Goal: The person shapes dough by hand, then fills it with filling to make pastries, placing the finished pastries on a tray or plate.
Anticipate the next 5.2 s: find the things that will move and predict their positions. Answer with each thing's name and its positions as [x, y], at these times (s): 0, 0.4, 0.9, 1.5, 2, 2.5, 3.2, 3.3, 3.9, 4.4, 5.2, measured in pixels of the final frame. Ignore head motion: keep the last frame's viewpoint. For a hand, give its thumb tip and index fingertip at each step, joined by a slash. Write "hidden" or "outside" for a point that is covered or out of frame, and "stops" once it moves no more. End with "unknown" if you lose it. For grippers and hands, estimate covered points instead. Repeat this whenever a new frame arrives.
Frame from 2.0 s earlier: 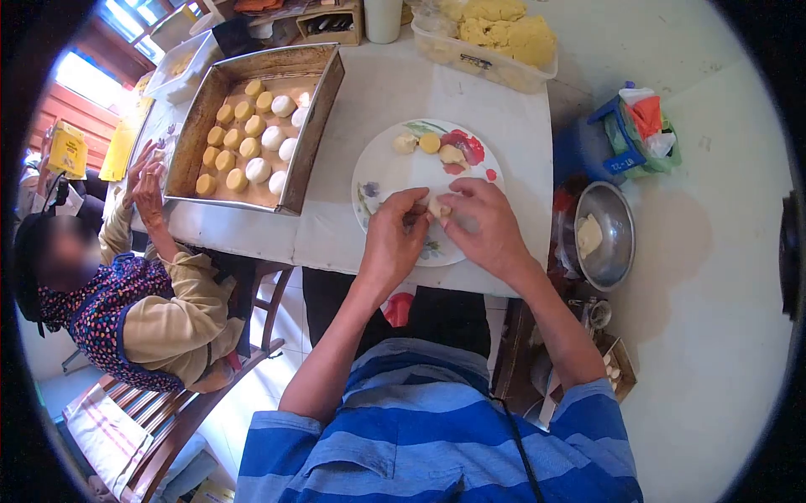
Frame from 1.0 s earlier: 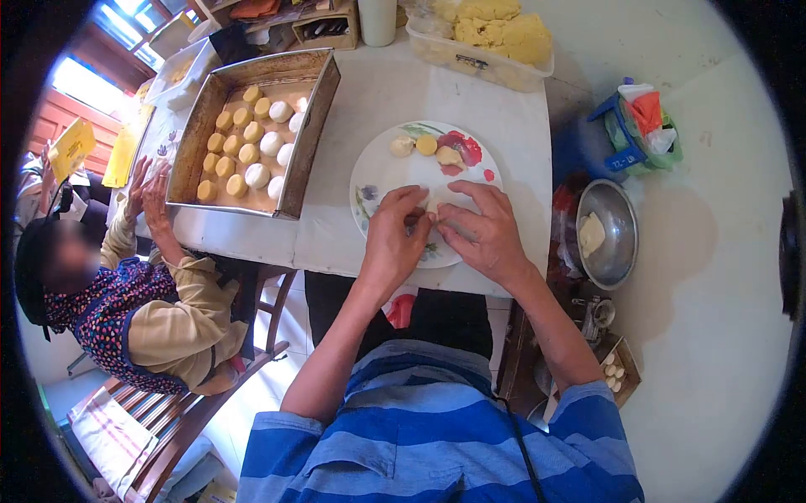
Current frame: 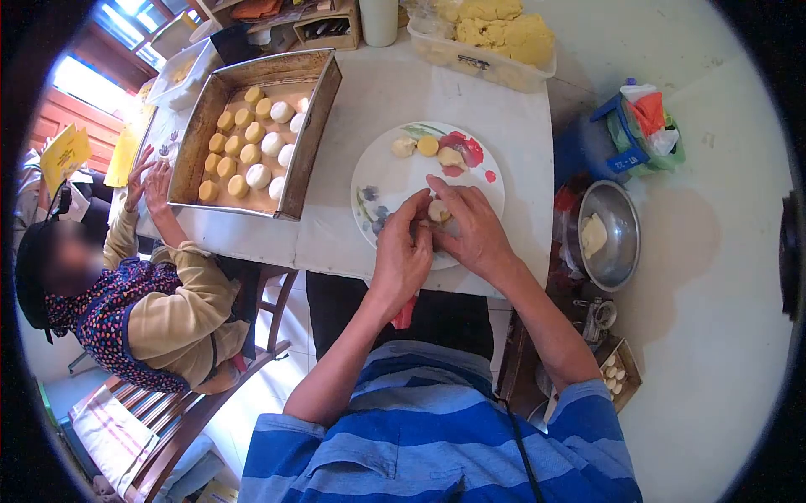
white filled dough ball: [438, 210] [445, 211] [428, 212] [430, 220] [438, 223] [439, 220] [439, 224] [438, 224] [430, 226] [418, 223] [402, 219]
left hand: [420, 224]/[424, 191] [433, 218]/[433, 195] [408, 208]/[420, 195] [418, 218]/[427, 203] [428, 222]/[437, 204] [423, 216]/[437, 203] [433, 224]/[440, 207] [432, 223]/[442, 206] [422, 222]/[432, 206] [403, 212]/[418, 201] [384, 217]/[398, 199]
right hand: [435, 230]/[434, 175] [440, 231]/[449, 174] [446, 238]/[449, 217] [440, 227]/[445, 216] [446, 214]/[444, 212] [451, 240]/[456, 226] [453, 222]/[452, 214] [450, 222]/[451, 216] [460, 155]/[461, 146] [465, 162]/[465, 157] [458, 158]/[458, 152]

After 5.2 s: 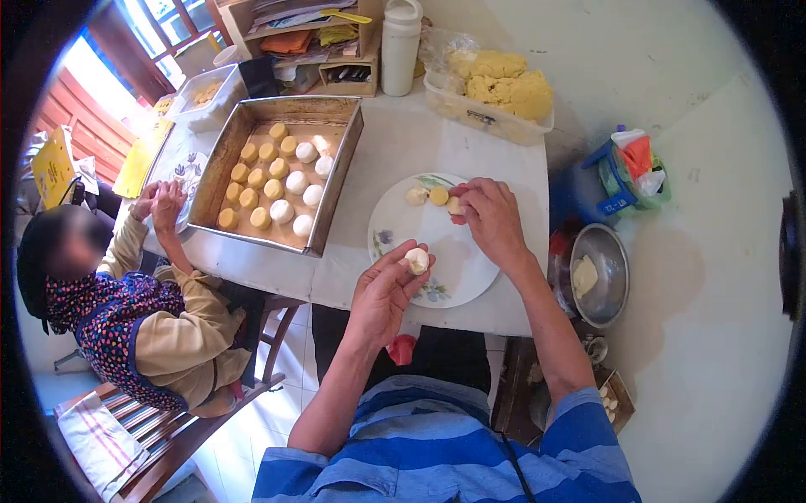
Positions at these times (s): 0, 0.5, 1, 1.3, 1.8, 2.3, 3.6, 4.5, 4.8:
white filled dough ball: [417, 262] [411, 255] [426, 259] [431, 263] [431, 266] [429, 274] [429, 263] [433, 269] [431, 279]
left hand: [402, 259]/[413, 244] [397, 253]/[408, 238] [413, 259]/[426, 244] [419, 263]/[431, 246] [421, 263]/[423, 240] [414, 266]/[427, 251] [413, 260]/[426, 249] [421, 266]/[427, 250] [425, 267]/[430, 254]
right hand: [466, 208]/[466, 202] [425, 195]/[422, 189] [443, 269]/[439, 252] [442, 271]/[440, 260] [434, 287]/[432, 239] [431, 297]/[428, 231] [436, 275]/[445, 232] [439, 286]/[446, 251] [434, 294]/[439, 242]

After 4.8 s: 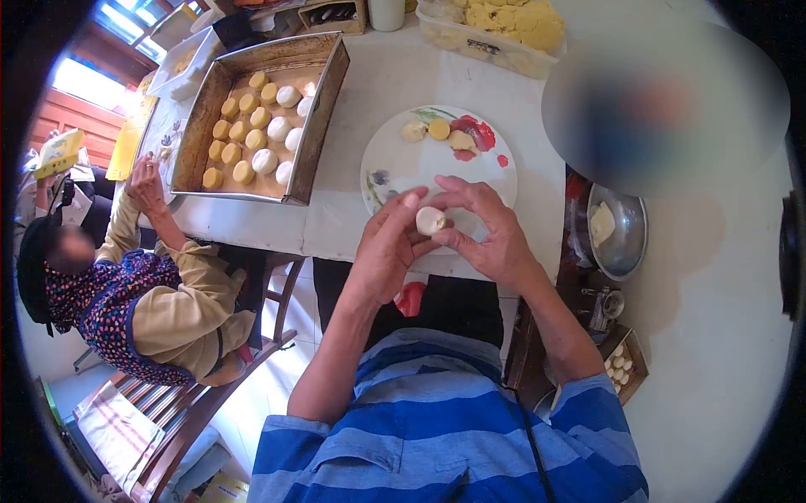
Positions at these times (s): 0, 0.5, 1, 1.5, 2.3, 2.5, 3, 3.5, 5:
white filled dough ball: [431, 221] [436, 226] [438, 224] [438, 223] [444, 224] [447, 225] [446, 223] [448, 225] [453, 235]
left hand: [422, 208]/[429, 194] [416, 216]/[432, 207] [423, 213]/[436, 208] [427, 216]/[436, 203] [436, 220]/[442, 206] [440, 221]/[446, 207] [428, 218]/[443, 206] [447, 234]/[449, 208] [436, 227]/[448, 215]
right hand: [435, 239]/[438, 179] [441, 242]/[435, 206] [441, 245]/[441, 187] [440, 244]/[445, 189] [451, 225]/[444, 198] [454, 218]/[447, 192] [461, 241]/[458, 220] [456, 237]/[456, 191] [458, 252]/[454, 214]

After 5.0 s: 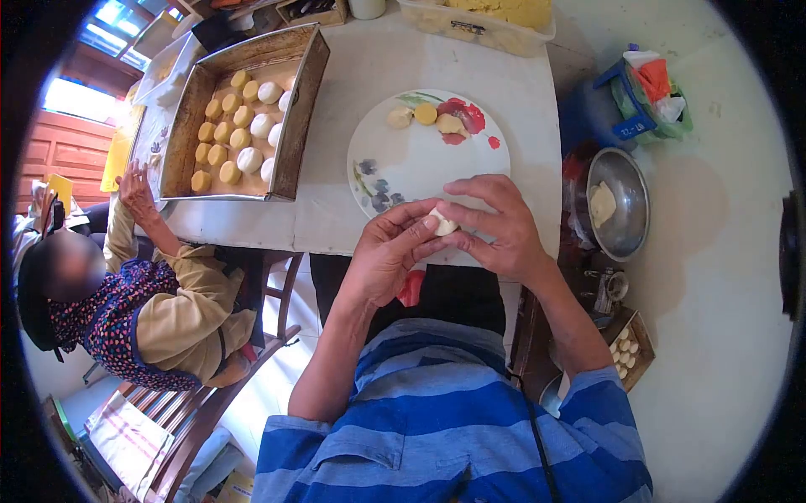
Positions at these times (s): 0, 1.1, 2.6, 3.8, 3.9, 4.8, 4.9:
white filled dough ball: [443, 223] [438, 231] [433, 210] [440, 203] stops
left hand: [426, 215]/[438, 202] [430, 210]/[432, 199] [419, 208]/[428, 196] [427, 201]/[429, 185] [430, 203]/[432, 182] [427, 203]/[434, 186] [427, 209]/[434, 190]
right hand: [450, 240]/[443, 201] [440, 250]/[436, 181] [452, 223]/[454, 210] [454, 211]/[461, 204] stops

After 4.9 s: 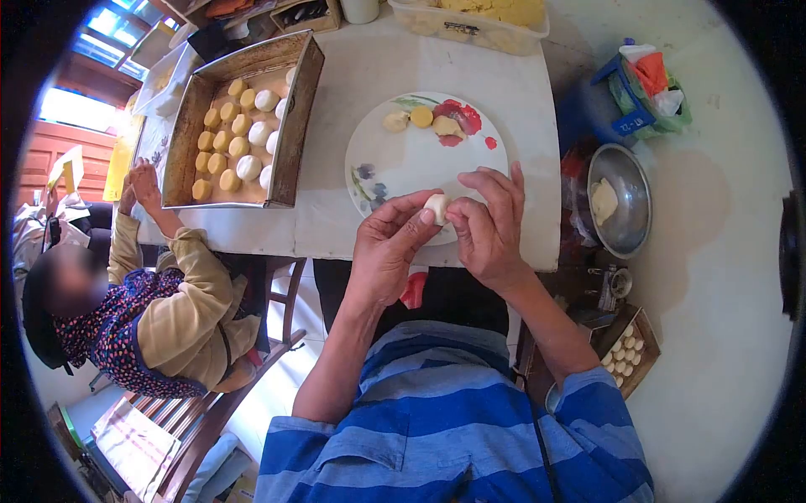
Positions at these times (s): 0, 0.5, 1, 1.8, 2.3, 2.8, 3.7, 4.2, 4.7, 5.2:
white filled dough ball: [436, 209] [415, 202] [393, 200] [421, 207] [421, 225] [420, 217] [426, 212] [429, 214] [429, 234] [430, 224]
left hand: [424, 212]/[431, 193] [389, 203]/[407, 185] [387, 201]/[388, 180] [401, 209]/[410, 188] [412, 213]/[411, 197] [401, 213]/[417, 201] [407, 212]/[418, 197] [412, 215]/[424, 199] [419, 217]/[418, 204] [408, 218]/[425, 209]
right hand: [449, 211]/[455, 204] [452, 150]/[461, 142] [406, 130]/[396, 117] [430, 224]/[419, 181] [426, 245]/[408, 189] [436, 240]/[429, 210] [448, 220]/[449, 192] [443, 238]/[441, 201] [435, 254]/[428, 188] [441, 250]/[442, 209]

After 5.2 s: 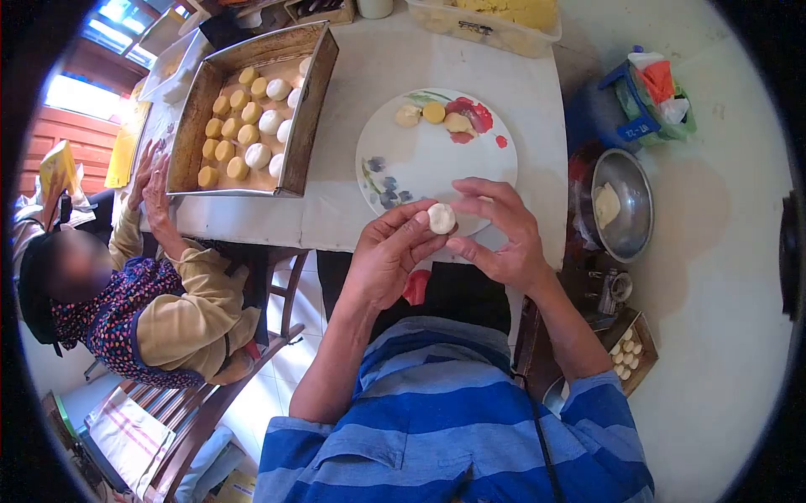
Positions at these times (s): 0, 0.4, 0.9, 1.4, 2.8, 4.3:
white filled dough ball: [441, 219] [450, 222] [448, 235] [442, 224] [389, 124] [275, 63]
left hand: [419, 212]/[436, 204] [428, 216]/[442, 205] [444, 223]/[439, 209] [422, 218]/[434, 204] [349, 209]/[377, 196] [381, 193]/[384, 186]
right hand: [452, 245]/[455, 203] [458, 245]/[459, 213] [452, 258]/[446, 202] [449, 251]/[448, 202] [378, 157]/[371, 108] [423, 110]/[408, 96]

